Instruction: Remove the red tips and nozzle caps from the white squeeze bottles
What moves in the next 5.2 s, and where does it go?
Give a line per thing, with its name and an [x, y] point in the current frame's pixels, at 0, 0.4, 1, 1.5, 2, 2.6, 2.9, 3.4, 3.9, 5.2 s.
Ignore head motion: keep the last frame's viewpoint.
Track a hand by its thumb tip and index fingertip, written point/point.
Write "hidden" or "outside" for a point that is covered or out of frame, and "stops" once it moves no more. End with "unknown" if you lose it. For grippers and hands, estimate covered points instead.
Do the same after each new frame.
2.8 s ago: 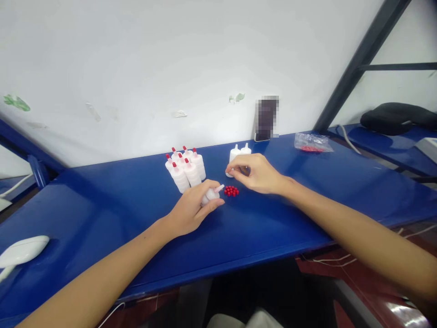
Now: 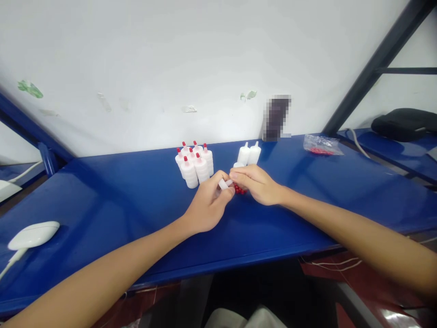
white nozzle cap: [224, 184] [218, 191] [210, 189] [223, 193] [243, 157] [241, 160] [240, 162] stops
white nozzle cap: hidden hidden hidden hidden [215, 211] [220, 190] [220, 193] [223, 201] [223, 203] [243, 155]
small red tip: [233, 179] [238, 181] [245, 183] hidden hidden hidden hidden hidden hidden hidden
small red tip: hidden hidden hidden hidden [224, 202] [225, 181] [230, 187] hidden hidden hidden
left hand: [233, 187]/[229, 191] [225, 187]/[221, 199] [211, 172]/[218, 193] [220, 185]/[223, 194] [227, 195]/[220, 217] [234, 193]/[233, 190] [238, 199]/[227, 197] [238, 206]/[230, 202] [238, 207]/[230, 205] [227, 194]/[226, 204]
right hand: [229, 178]/[243, 190] [258, 149]/[269, 158] [251, 185]/[249, 187] [231, 191]/[230, 193] [248, 153]/[248, 157] [228, 186]/[233, 183] [229, 189]/[238, 196] [245, 175]/[255, 179] [250, 178]/[259, 184] [246, 151]/[250, 156]

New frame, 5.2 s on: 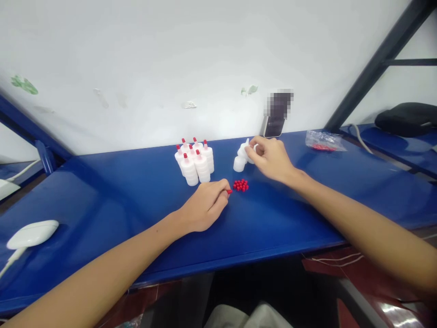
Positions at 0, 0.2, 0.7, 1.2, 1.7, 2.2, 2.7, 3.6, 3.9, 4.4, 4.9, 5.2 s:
white nozzle cap: hidden hidden [222, 193] [226, 193] [227, 199] [224, 206] [224, 191] [244, 148] stops
white nozzle cap: [188, 164] [188, 164] [188, 164] [188, 164] [188, 164] [188, 164] [188, 164] [188, 164] [188, 163] [190, 162] [214, 191] [231, 205]
small red tip: [229, 192] [231, 191] [233, 186] [240, 181] [245, 178] [245, 179] hidden hidden hidden hidden hidden hidden
small red tip: [185, 156] [185, 156] [185, 156] [185, 156] [185, 156] [185, 156] [185, 156] [185, 156] [187, 155] [190, 153] [214, 183] [239, 209]
left hand: [228, 191]/[226, 201] [230, 192]/[228, 201] [238, 201]/[230, 197] [226, 195]/[237, 192] [222, 205]/[230, 204] [221, 198]/[222, 203] [226, 185]/[225, 187] [223, 198]/[225, 205] [202, 177]/[202, 183] [190, 159]/[187, 166] [221, 186]/[218, 191] [244, 211]/[234, 211]
right hand: [247, 147]/[250, 153] [243, 152]/[247, 156] [228, 195]/[236, 196] [248, 156]/[263, 172] [251, 180]/[247, 181] [252, 181]/[248, 182] [226, 199]/[230, 200] [249, 145]/[249, 146] [245, 148]/[244, 148] [249, 155]/[246, 157] [244, 164]/[243, 169] [244, 197]/[248, 197]

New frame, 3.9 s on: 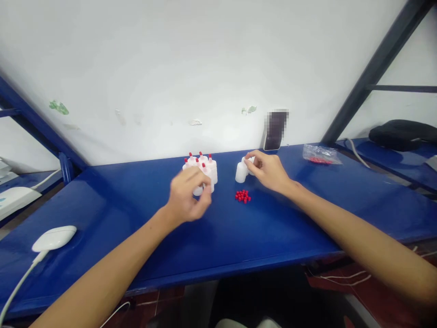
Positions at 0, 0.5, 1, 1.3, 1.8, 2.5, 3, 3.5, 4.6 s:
white nozzle cap: [195, 175] [196, 174] [218, 200] [233, 214] [226, 206] [225, 202] [225, 203] [225, 204] [251, 177]
small red tip: [194, 167] [196, 165] [218, 193] [241, 218] [235, 202] [245, 194] [249, 190] hidden hidden
left hand: [208, 188]/[208, 193] [197, 171]/[194, 177] [224, 196]/[221, 201] [246, 219]/[236, 219] [234, 202]/[231, 217] [232, 200]/[226, 207] [229, 197]/[226, 211] [228, 195]/[220, 212] [223, 194]/[221, 205]
right hand: [246, 161]/[245, 161] [249, 168]/[247, 170] [245, 176]/[244, 181] [244, 206]/[249, 206] [232, 211]/[237, 208] [254, 165]/[264, 182] [253, 191]/[260, 194] [248, 185]/[255, 192] [252, 168]/[259, 176]

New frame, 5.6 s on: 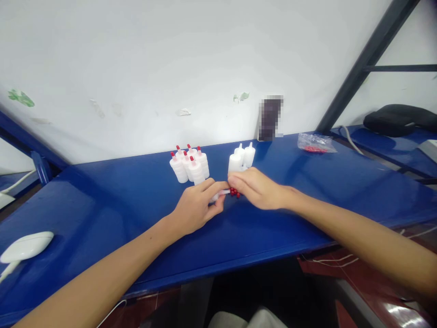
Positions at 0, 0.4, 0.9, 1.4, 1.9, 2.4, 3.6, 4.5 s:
white nozzle cap: [216, 195] [217, 204] [218, 206] [218, 208] [218, 207] [217, 206] [244, 163] [263, 167]
small red tip: hidden hidden hidden hidden hidden hidden [222, 206] [222, 196]
left hand: [221, 196]/[225, 193] [225, 205]/[229, 201] [225, 209]/[228, 204] [226, 209]/[228, 205] [226, 209]/[229, 204] [226, 208]/[228, 204] [218, 202]/[217, 214] [218, 204]/[222, 205]
right hand: [228, 181]/[241, 191] [239, 174]/[252, 178] [240, 184]/[246, 183] [247, 189]/[244, 186] [250, 187]/[244, 187] [246, 187]/[246, 189] [245, 161]/[256, 169] [258, 170]/[265, 170]

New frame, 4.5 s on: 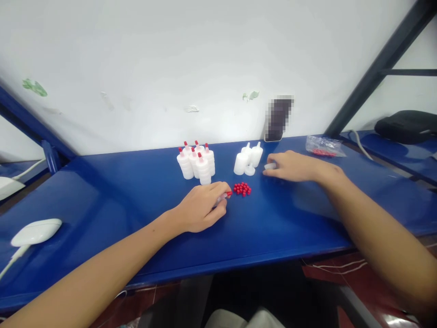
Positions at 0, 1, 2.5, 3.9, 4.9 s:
white nozzle cap: [270, 167] [255, 154] [250, 166] hidden hidden
white nozzle cap: [221, 198] [221, 199] [222, 200] [222, 207] [222, 198]
right hand: [265, 170]/[272, 171] [255, 162]/[250, 150] [253, 164]/[250, 164] [243, 174]/[258, 182] [247, 181]/[249, 190]

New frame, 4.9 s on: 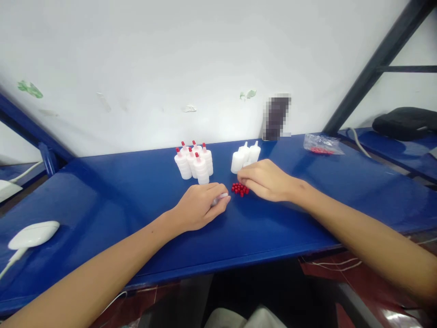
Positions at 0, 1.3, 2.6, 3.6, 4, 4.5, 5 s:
white nozzle cap: [219, 198] [261, 155] [249, 160] stops
left hand: [227, 199]/[224, 203] [230, 199]/[234, 190] [230, 200]/[232, 199] [233, 208]/[229, 209] [229, 200]/[228, 206] [219, 192]/[224, 193] [222, 206]/[226, 206]
right hand: [244, 180]/[247, 189] [271, 146]/[272, 155] [253, 155]/[254, 159] [224, 202]/[233, 203] [223, 200]/[229, 201] [235, 176]/[245, 189] [245, 177]/[257, 181]

